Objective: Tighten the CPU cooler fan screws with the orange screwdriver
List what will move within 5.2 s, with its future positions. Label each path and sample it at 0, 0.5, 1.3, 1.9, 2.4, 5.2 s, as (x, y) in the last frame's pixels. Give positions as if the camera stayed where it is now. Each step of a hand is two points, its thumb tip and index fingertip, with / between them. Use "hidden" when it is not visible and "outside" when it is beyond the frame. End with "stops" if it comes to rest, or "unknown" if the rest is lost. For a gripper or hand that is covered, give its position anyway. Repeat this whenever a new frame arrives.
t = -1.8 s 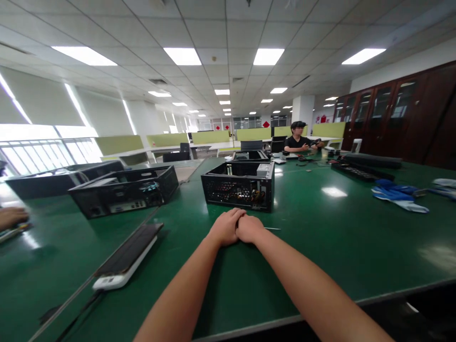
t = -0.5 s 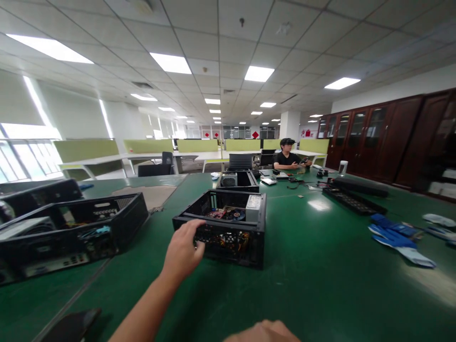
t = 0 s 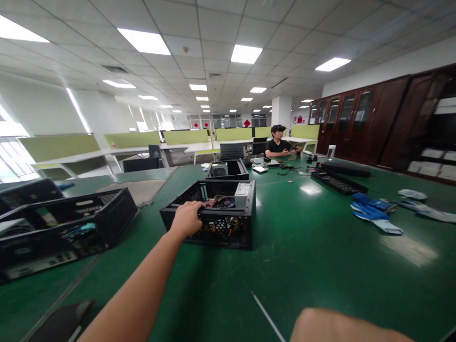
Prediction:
open black computer case with red card: (212, 213) (200, 233) (217, 284) (233, 331) stops
orange and black screwdriver: hidden (311, 295) (259, 250) (245, 272) (243, 270) (231, 281)
left hand: (196, 220)/(204, 208) (183, 249)/(196, 232) unknown

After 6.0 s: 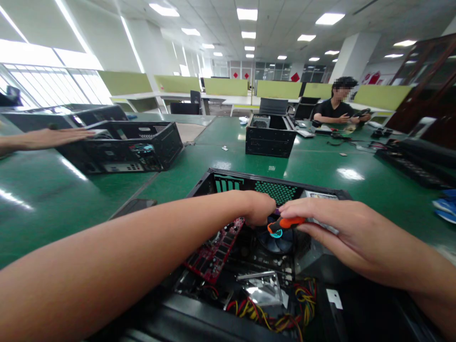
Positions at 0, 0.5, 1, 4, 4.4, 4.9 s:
orange and black screwdriver: (284, 224) (270, 220) (328, 214) (311, 192) (323, 223) (307, 226)
right hand: (301, 228)/(279, 222) (270, 225)/(262, 224) (348, 214)/(322, 207) (318, 196)/(298, 180) (334, 228)/(308, 215) (315, 227)/(289, 219)

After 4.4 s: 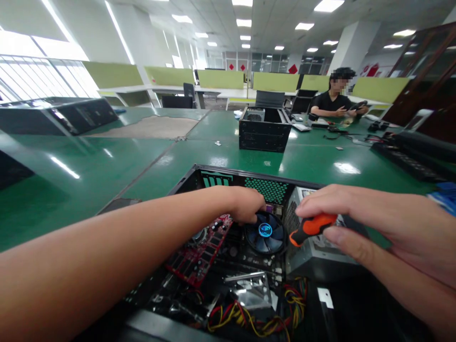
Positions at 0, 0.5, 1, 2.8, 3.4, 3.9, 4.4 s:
orange and black screwdriver: (310, 229) (293, 231) (289, 231) (236, 209) (234, 216) (274, 218) (266, 226)
right hand: (323, 235)/(293, 220) (302, 233)/(273, 223) (298, 236)/(272, 223) (243, 208)/(227, 200) (243, 214)/(220, 210) (287, 217)/(264, 210) (275, 222)/(256, 223)

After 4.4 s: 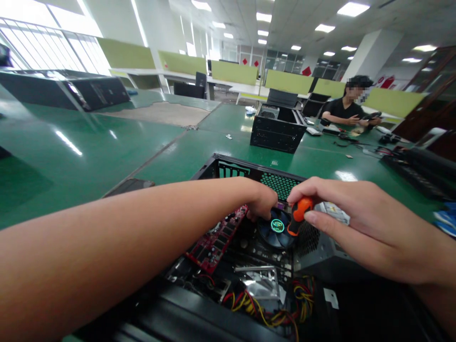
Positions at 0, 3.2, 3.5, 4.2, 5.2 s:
orange and black screwdriver: (299, 216) hidden hidden (341, 191) (326, 190)
left hand: (263, 221)/(262, 224) (266, 218)/(268, 216) stops

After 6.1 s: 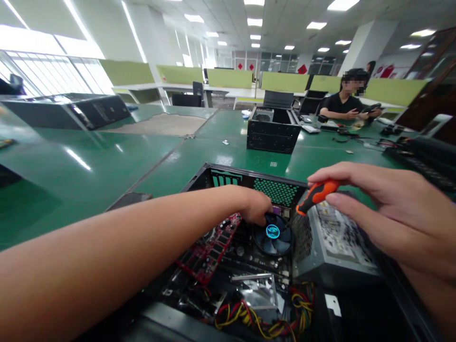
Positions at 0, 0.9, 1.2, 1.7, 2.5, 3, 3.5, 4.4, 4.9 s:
orange and black screwdriver: (315, 197) (300, 222) (301, 222) (300, 224) (300, 231) (298, 227) (299, 225) (318, 186) (308, 189)
left hand: (263, 225)/(263, 221) (260, 223)/(259, 220) (257, 222)/(255, 218) (257, 223)/(255, 219) (257, 224)/(257, 219) (256, 225)/(256, 218) (256, 225)/(258, 218) (259, 220)/(266, 214) (260, 220)/(272, 213)
right hand: (325, 195)/(306, 188) (310, 220)/(288, 218) (306, 227)/(286, 219) (310, 228)/(275, 216) (305, 239)/(288, 225) (301, 238)/(279, 223) (303, 229)/(279, 219) (324, 176)/(303, 173) (306, 184)/(296, 181)

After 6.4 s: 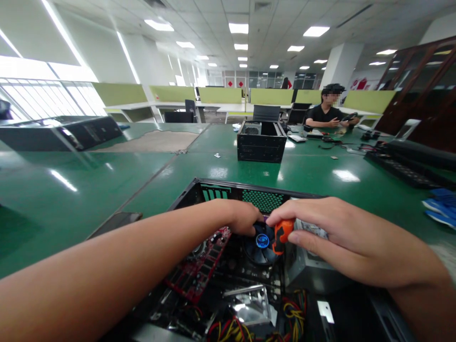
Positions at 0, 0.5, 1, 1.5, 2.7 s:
orange and black screwdriver: (281, 237) (280, 237) (283, 242) (293, 200) (289, 208)
right hand: (289, 235)/(267, 235) (289, 237)/(267, 233) (283, 249)/(274, 243) (300, 195)/(284, 189) (292, 206)/(283, 207)

